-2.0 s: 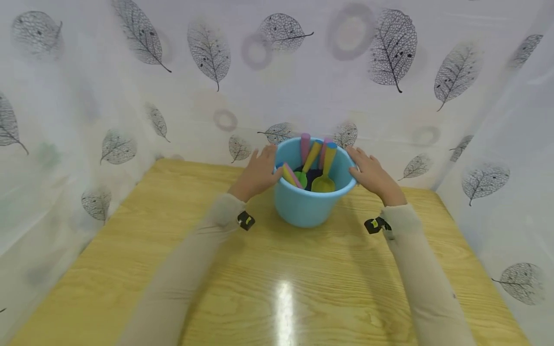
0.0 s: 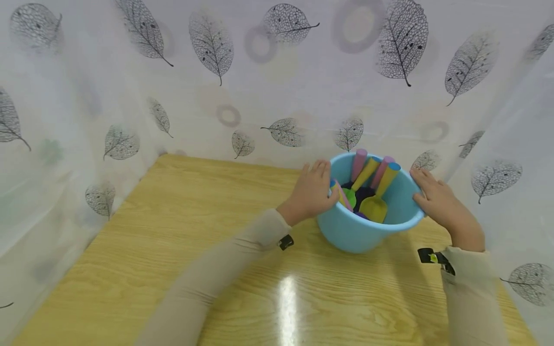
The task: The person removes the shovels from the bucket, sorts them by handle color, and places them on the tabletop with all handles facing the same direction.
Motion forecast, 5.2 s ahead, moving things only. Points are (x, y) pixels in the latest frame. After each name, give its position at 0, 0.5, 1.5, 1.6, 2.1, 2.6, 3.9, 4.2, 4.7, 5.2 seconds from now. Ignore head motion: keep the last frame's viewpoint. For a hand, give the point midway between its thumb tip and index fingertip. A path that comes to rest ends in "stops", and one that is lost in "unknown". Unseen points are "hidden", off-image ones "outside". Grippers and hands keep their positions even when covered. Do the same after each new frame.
light blue plastic bucket: (365, 210) (374, 215) (385, 219) stops
narrow green shovel with yellow handle: (353, 196) (353, 196) (353, 196) (353, 196) (353, 196) (353, 196) hidden hidden (369, 209) (379, 210)
left hand: (333, 174) (342, 179) (352, 181) (352, 182) (352, 182) (359, 184) (370, 213) (370, 208) (372, 206) (386, 199)
right hand: (412, 180) (418, 182) (427, 187) (429, 188) stops

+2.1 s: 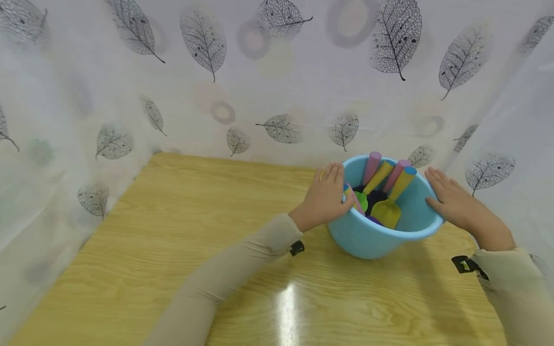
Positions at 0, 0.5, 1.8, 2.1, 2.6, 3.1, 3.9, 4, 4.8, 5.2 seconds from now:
narrow green shovel with yellow handle: (347, 192) (347, 192) hidden hidden (363, 205) (373, 206) (374, 206) (373, 206) (374, 191) (368, 189)
left hand: (347, 178) (354, 180) (365, 209) (366, 204) (367, 201) (381, 194) (375, 207) (375, 207) (377, 176) (368, 176)

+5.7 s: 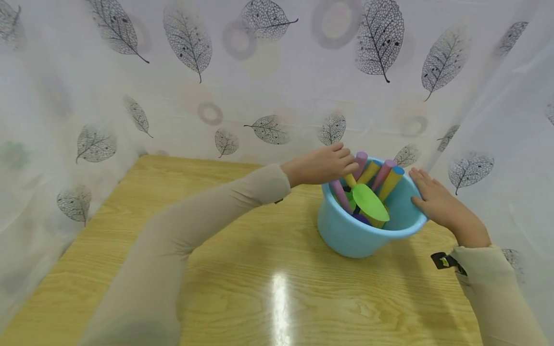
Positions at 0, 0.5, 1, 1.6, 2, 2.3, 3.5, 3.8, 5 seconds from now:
narrow green shovel with yellow handle: (351, 181) (345, 168) (327, 158) (301, 149) (284, 146) (269, 146) (208, 151) (196, 155) (173, 165)
left hand: (347, 166) (339, 160) (317, 152) (290, 145) (274, 143) (258, 143) (198, 151) (187, 156) (164, 164)

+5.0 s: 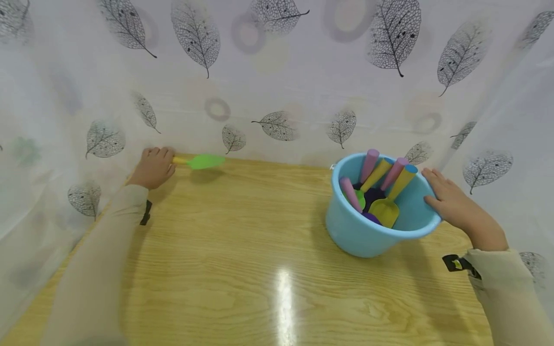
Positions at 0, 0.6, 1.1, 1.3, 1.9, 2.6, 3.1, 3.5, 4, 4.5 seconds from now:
left hand: (172, 160) (164, 163) (162, 167) (163, 168) (163, 170) (164, 169) (165, 170) (166, 168) (165, 162) (185, 157)

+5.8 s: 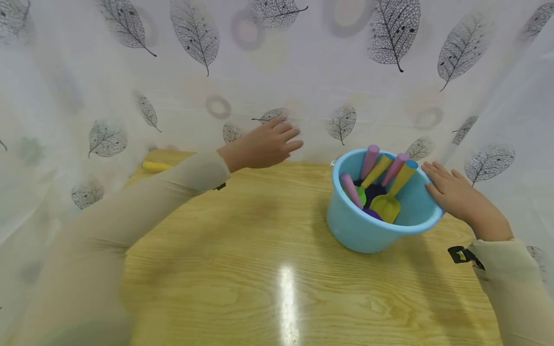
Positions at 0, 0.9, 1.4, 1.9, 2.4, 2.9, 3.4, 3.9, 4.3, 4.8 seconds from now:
left hand: (294, 149) (382, 173) (405, 178) (410, 182) (399, 186) (380, 178) (374, 179) (374, 180) (371, 175) (373, 170)

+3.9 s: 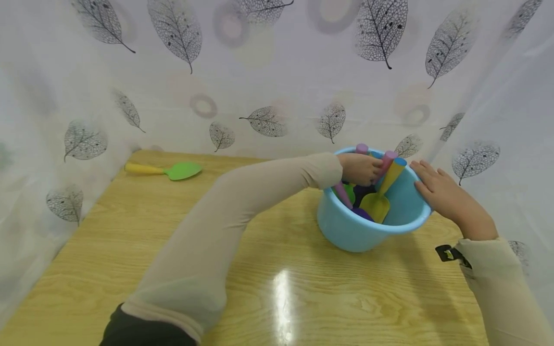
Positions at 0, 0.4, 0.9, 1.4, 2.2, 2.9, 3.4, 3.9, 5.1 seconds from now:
wide leaf-shaped green shovel with yellow handle: (352, 184) (353, 181) (355, 174) (359, 163) (357, 163) (357, 164) (354, 162) (350, 158) (285, 153)
left hand: (364, 179) (361, 174) (362, 169) (362, 153) (355, 154) (354, 160) (350, 158) (341, 154) (272, 152)

